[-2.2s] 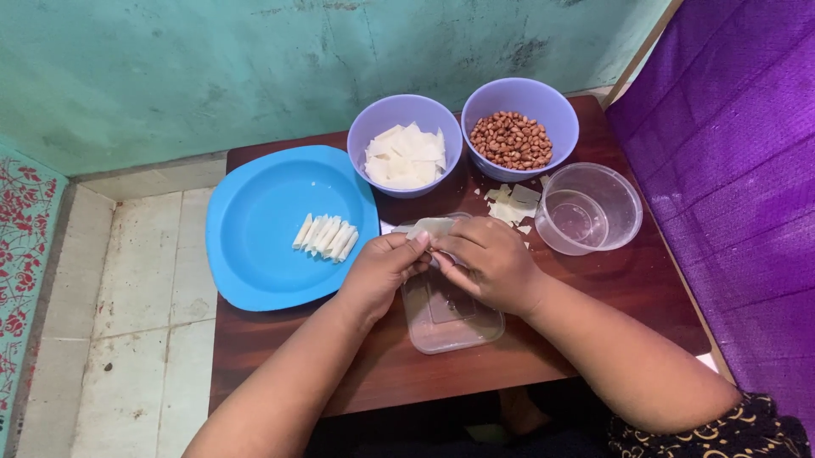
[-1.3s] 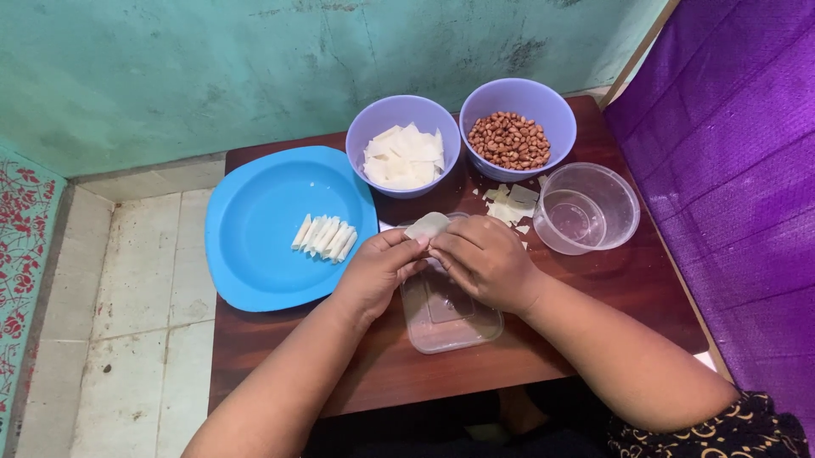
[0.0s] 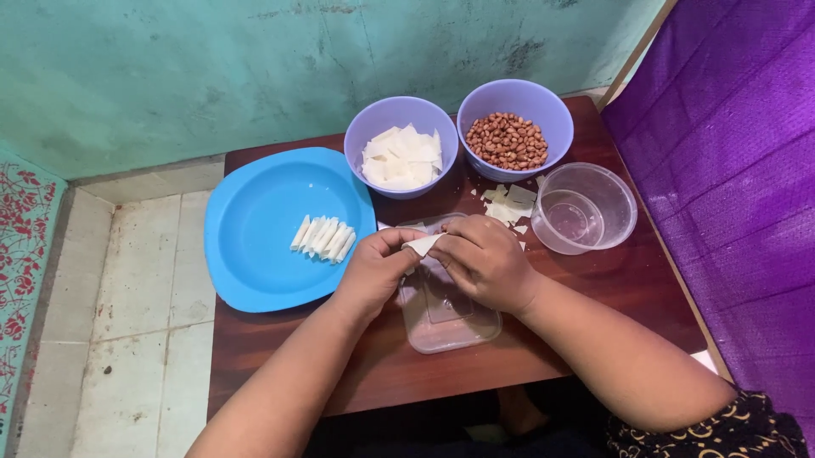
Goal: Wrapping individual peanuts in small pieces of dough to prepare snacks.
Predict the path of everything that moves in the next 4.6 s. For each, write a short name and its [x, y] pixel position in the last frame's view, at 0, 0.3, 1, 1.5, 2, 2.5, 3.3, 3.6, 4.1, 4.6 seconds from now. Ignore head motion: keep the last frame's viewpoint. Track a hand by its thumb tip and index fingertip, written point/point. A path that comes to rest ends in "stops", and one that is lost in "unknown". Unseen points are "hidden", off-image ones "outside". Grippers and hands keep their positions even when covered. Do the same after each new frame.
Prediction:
left hand: [424, 252]/[429, 239] [420, 251]/[428, 244] [425, 259]/[429, 251] [422, 258]/[427, 256] [420, 245]/[428, 253] [420, 258]/[426, 241] [422, 252]/[427, 241] [424, 252]/[431, 244] [419, 246]/[426, 240] [422, 247]/[424, 237]
right hand: [434, 248]/[436, 244] [433, 247]/[439, 242] [443, 230]/[448, 226] [435, 247]/[433, 240] [435, 250]/[428, 247] [432, 251]/[432, 246] [436, 247]/[435, 234] [436, 248]/[434, 235] [437, 249]/[436, 236] [440, 245]/[438, 220]

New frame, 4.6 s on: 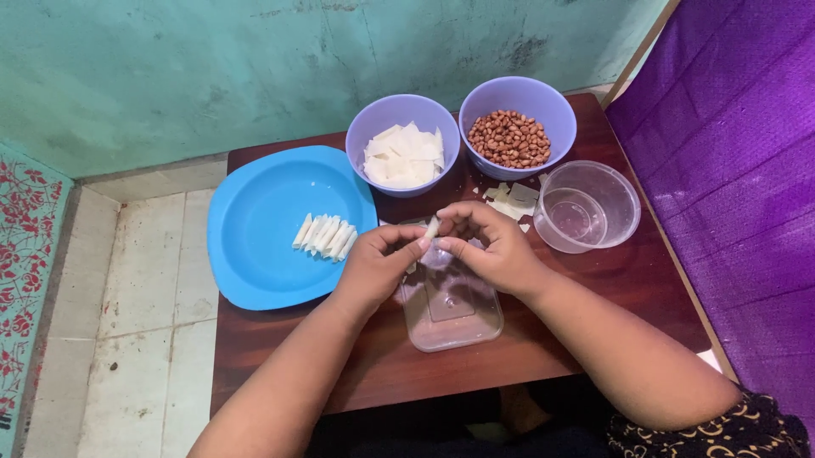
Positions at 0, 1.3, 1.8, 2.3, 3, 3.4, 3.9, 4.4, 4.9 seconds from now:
small white dough wrapper: hidden hidden [399, 255] [399, 255] [399, 255] [399, 255] [410, 249] [425, 246] [432, 242]
left hand: [424, 245]/[427, 235] [431, 247]/[425, 238] [421, 254]/[420, 244] [318, 238]/[321, 239] [320, 240]/[322, 235] [371, 234]/[372, 220] [412, 277]/[411, 220] [416, 251]/[424, 214] [425, 249]/[425, 231]
right hand: [442, 243]/[440, 218] [441, 245]/[446, 203] [444, 245]/[444, 212] [442, 241]/[438, 220] [442, 243]/[437, 223] [441, 242]/[437, 230] [443, 241]/[442, 232] [436, 250]/[434, 234] [445, 235]/[439, 250]

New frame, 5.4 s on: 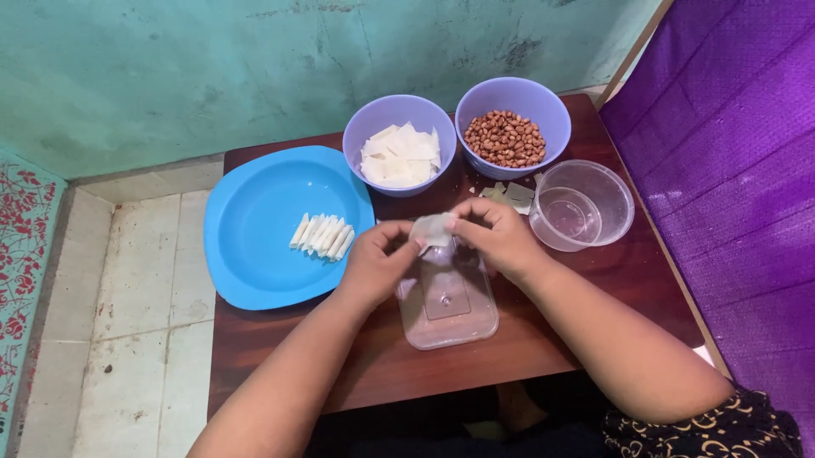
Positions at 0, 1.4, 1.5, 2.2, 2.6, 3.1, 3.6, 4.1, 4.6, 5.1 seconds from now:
small white dough wrapper: [433, 230] [420, 237] [417, 237] [421, 231] [427, 232] [425, 234] [422, 236] [425, 233] [421, 238] [422, 243]
left hand: [421, 248]/[424, 236] [417, 242]/[419, 241] [413, 240]/[416, 239] [410, 231]/[416, 240] [418, 236]/[426, 242] [426, 257]/[427, 235] [424, 255]/[429, 236] [422, 253]/[426, 239] [429, 258]/[428, 238] [421, 261]/[427, 243]
right hand: [451, 227]/[449, 228] [459, 218]/[459, 213] [461, 219]/[461, 211] [457, 228]/[465, 224] [438, 250]/[435, 241] [437, 250]/[433, 245] [432, 254]/[431, 244] stops

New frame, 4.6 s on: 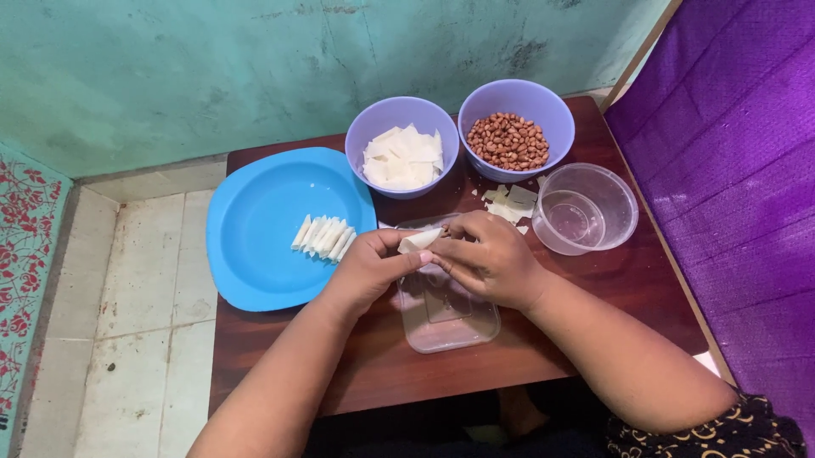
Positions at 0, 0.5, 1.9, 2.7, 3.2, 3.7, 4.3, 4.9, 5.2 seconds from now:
small white dough wrapper: [422, 240] [423, 245] [425, 251] [433, 251] [437, 248] [426, 249] [422, 243] [426, 232] [422, 233]
left hand: [429, 260]/[430, 240] [422, 263]/[428, 245] [429, 270]/[433, 260] [416, 261]/[429, 261] [421, 255]/[428, 249] [437, 272]/[435, 246] [426, 251]/[427, 244] [429, 244]/[428, 235] [425, 240]/[424, 237]
right hand: [437, 254]/[432, 246] [430, 255]/[431, 248] [439, 251]/[439, 248] [435, 257]/[427, 237] [438, 255]/[436, 221] [438, 248]/[433, 217] [436, 252]/[436, 221] [440, 246]/[452, 208] [436, 247]/[435, 227]

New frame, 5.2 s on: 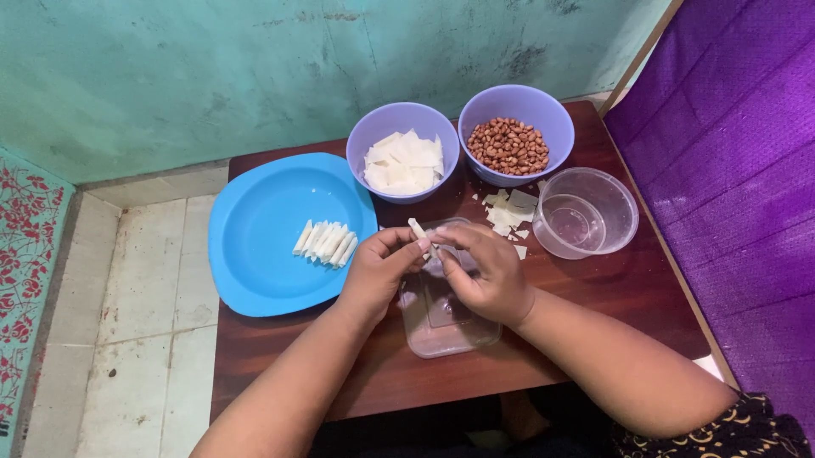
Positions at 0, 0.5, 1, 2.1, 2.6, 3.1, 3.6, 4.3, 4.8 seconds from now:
small white dough wrapper: [422, 235] [422, 247] [429, 244] [339, 218] hidden hidden hidden hidden hidden
small white dough wrapper: hidden hidden hidden [412, 244] [412, 244] [412, 244] [412, 244] [429, 242] [435, 246]
left hand: [424, 243]/[423, 240] [423, 253]/[421, 243] [422, 253]/[423, 241] [337, 225]/[338, 216] [317, 242]/[323, 235] [319, 246]/[324, 241] [313, 242]/[318, 237] [422, 259]/[421, 256] [433, 265]/[429, 231]
right hand: [435, 250]/[434, 230] [433, 253]/[435, 245] [436, 252]/[442, 241] [424, 270]/[422, 263] [422, 270]/[418, 264] [423, 269]/[419, 264] [424, 269]/[421, 263] [443, 265]/[435, 248] [437, 251]/[449, 263]

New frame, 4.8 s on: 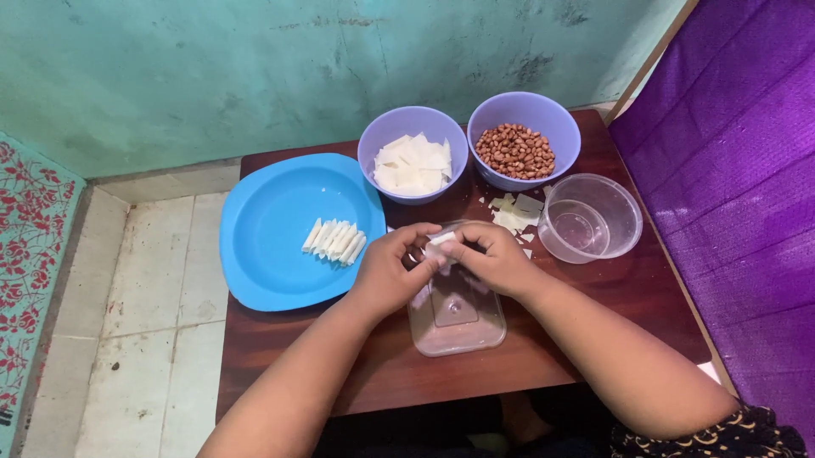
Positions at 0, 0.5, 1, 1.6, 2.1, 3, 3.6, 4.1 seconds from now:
small white dough wrapper: [441, 246] [442, 250] [442, 248] [447, 236] [428, 242] [426, 237] stops
left hand: [438, 264]/[434, 231] [438, 248]/[439, 245] [425, 237]/[431, 249] [430, 235]/[447, 275] [429, 243]/[432, 241] [428, 251]/[425, 242] [436, 257]/[432, 242] [427, 249]/[425, 237]
right hand: [443, 250]/[454, 262] [439, 272]/[452, 271] [444, 264]/[439, 248] [453, 237]/[448, 228] [455, 248]/[450, 233] [445, 258]/[448, 220] stops

